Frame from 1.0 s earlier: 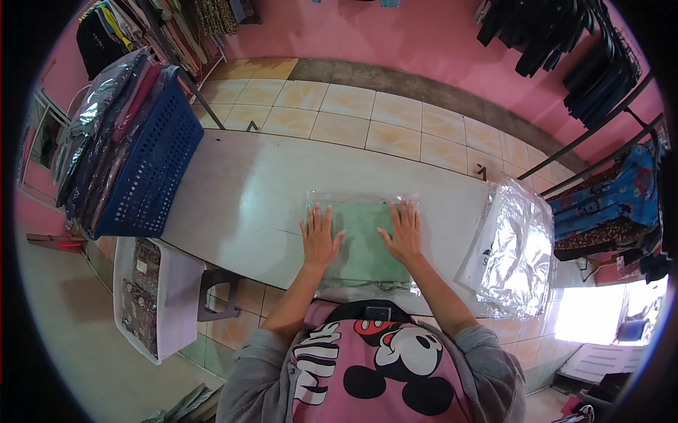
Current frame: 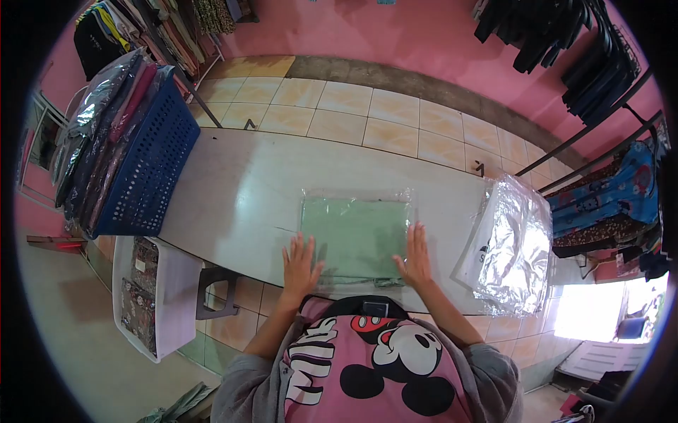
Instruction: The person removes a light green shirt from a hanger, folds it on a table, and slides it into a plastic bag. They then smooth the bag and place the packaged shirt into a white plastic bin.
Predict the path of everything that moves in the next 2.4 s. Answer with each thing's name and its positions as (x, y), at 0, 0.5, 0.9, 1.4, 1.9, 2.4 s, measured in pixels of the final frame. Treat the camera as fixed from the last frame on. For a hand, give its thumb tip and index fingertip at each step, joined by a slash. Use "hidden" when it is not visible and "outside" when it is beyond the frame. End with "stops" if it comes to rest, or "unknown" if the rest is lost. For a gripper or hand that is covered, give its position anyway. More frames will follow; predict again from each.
light green shirt in clear plastic bag: (355, 239) (357, 242) (329, 275) (234, 303) (182, 297) (141, 283)
left hand: (319, 260)/(306, 237) (312, 243)/(300, 235) (290, 269)/(290, 264) (205, 305)/(206, 293) (158, 298)/(160, 287) (127, 280)/(131, 274)
right hand: (396, 252)/(418, 225) (408, 240)/(413, 236) (373, 277)/(376, 270) (264, 302)/(273, 287) (198, 289)/(207, 274) (150, 283)/(159, 274)

